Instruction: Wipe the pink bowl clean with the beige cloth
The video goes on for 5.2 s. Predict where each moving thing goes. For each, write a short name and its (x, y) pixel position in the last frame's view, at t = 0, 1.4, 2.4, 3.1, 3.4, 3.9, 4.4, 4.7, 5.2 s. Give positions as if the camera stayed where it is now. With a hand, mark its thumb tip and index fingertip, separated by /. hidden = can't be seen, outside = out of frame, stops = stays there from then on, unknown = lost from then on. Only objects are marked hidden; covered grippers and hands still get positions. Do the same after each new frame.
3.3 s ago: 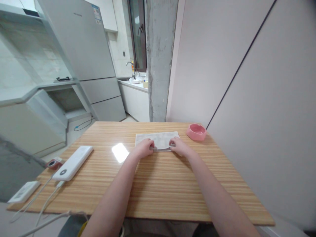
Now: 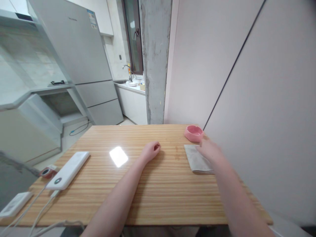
pink bowl: (194, 134) (194, 134) (154, 139) (109, 139) stops
beige cloth: (199, 159) (203, 159) (203, 159) (205, 160) (170, 162) (106, 167) stops
left hand: (160, 147)/(160, 150) (160, 151)/(161, 152) (154, 146)/(153, 144) (120, 139)/(115, 137) (150, 147)/(143, 137) (95, 165)/(98, 153) (160, 145)/(161, 145) (163, 145)/(165, 144) (164, 145)/(166, 145)
right hand: (189, 145)/(189, 143) (160, 142)/(161, 137) (162, 144)/(164, 136) (183, 148)/(181, 146) (161, 147)/(160, 145) (166, 140)/(167, 135) (166, 138)/(163, 135) (161, 142)/(158, 139) (161, 142)/(158, 140)

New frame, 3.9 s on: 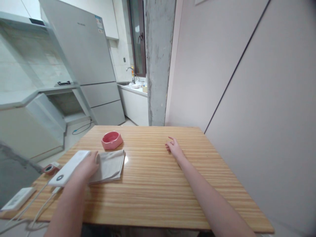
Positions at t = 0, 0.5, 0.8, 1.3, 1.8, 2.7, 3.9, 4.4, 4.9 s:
pink bowl: (112, 140) (112, 140) (112, 140) (112, 140) (112, 138) (161, 146) (154, 148) stops
beige cloth: (106, 167) (105, 167) (105, 167) (105, 167) (105, 167) (105, 167) (171, 145) (163, 143) (162, 144)
left hand: (96, 164)/(99, 153) (160, 146)/(161, 147) (163, 147)/(166, 146) (164, 147)/(166, 147) (120, 139)/(115, 139) (163, 157)/(162, 153) (159, 133)/(156, 125) (153, 145)/(156, 145) (153, 140)/(154, 138)
right hand: (167, 142)/(168, 137) (166, 139)/(164, 137) (161, 144)/(158, 141) (161, 144)/(158, 141) (165, 140)/(163, 136) (165, 141)/(163, 138) (170, 138)/(170, 135) (166, 149)/(160, 143) (161, 149)/(157, 146)

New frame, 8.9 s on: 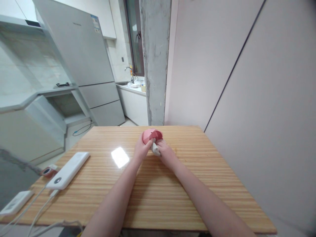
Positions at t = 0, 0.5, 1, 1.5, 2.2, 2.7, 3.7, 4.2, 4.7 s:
pink bowl: (152, 136) (153, 137) (154, 137) (154, 139) (156, 137) (155, 141) (157, 143) (158, 142) (159, 141)
beige cloth: (156, 148) (155, 148) (155, 148) (157, 150) (159, 147) (164, 139) (166, 144) stops
left hand: (154, 139)/(148, 132) (154, 139)/(148, 133) (152, 136)/(151, 136) (154, 140)/(147, 131) (155, 138)/(150, 134) (153, 139)/(151, 136) (152, 136)/(159, 137) unknown
right hand: (155, 149)/(151, 148) (156, 150)/(153, 149) (157, 149)/(155, 149) (156, 150)/(154, 150) (158, 148)/(155, 147) (165, 145)/(160, 138) (164, 147)/(160, 142) (162, 147)/(160, 143) (162, 148)/(160, 144)

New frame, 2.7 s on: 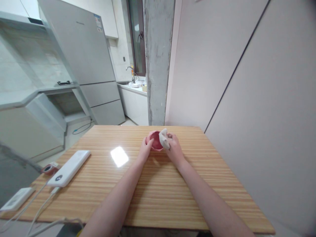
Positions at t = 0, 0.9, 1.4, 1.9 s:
beige cloth: (164, 139) (167, 144) stops
left hand: (154, 138)/(152, 136) (153, 135)/(160, 137) unknown

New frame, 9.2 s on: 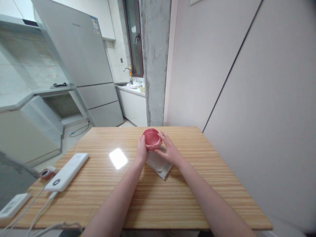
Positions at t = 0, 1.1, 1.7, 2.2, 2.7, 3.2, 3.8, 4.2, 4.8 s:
pink bowl: (152, 139) (194, 135) stops
beige cloth: (159, 164) (159, 164) (160, 159) (151, 154) (155, 150) (157, 150) (157, 150) (151, 147) (154, 149)
left hand: (144, 135)/(147, 134) (166, 160)/(166, 160) (167, 159)/(166, 154) (135, 136)/(135, 139) (135, 141)/(132, 141) (139, 141)/(137, 143) (137, 141)/(138, 143) (135, 146)/(127, 136) (157, 151)/(163, 148)
right hand: (157, 150)/(158, 135) (187, 136)/(194, 130) (165, 146)/(168, 149) (171, 154)/(171, 154) (176, 144)/(175, 138) (176, 144)/(174, 139) (175, 144)/(174, 140) (170, 146)/(173, 146) (163, 150)/(163, 151)

